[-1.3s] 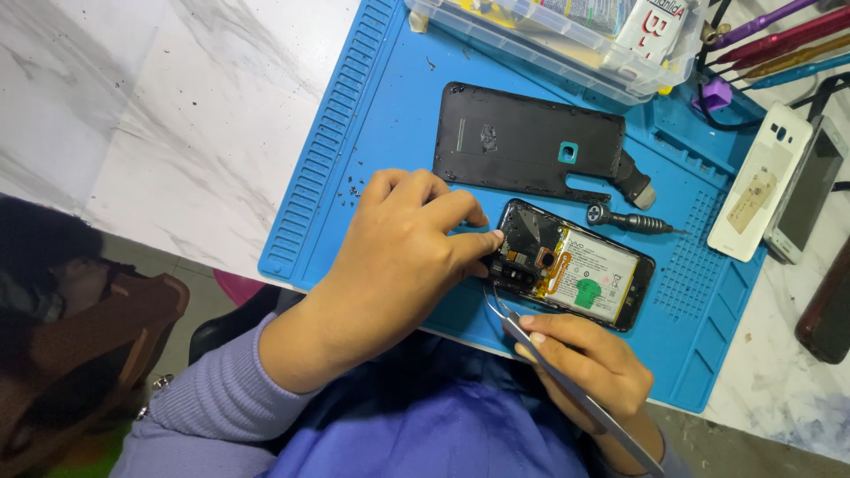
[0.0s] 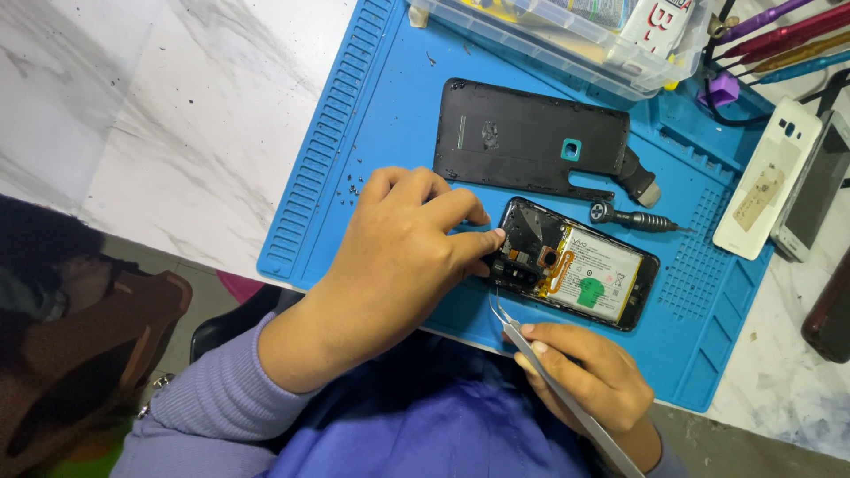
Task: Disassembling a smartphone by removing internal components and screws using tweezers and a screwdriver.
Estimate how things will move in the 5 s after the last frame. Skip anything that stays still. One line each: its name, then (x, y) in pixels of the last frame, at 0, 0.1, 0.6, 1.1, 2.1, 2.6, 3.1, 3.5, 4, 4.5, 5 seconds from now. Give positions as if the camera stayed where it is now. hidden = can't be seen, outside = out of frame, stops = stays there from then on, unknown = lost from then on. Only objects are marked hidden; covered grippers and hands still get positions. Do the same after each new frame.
curved metal tweezers: (560, 393) (560, 391) (566, 387) (539, 396) (560, 390) (537, 395) (554, 394) (549, 397) (543, 399) (554, 394) (539, 397)

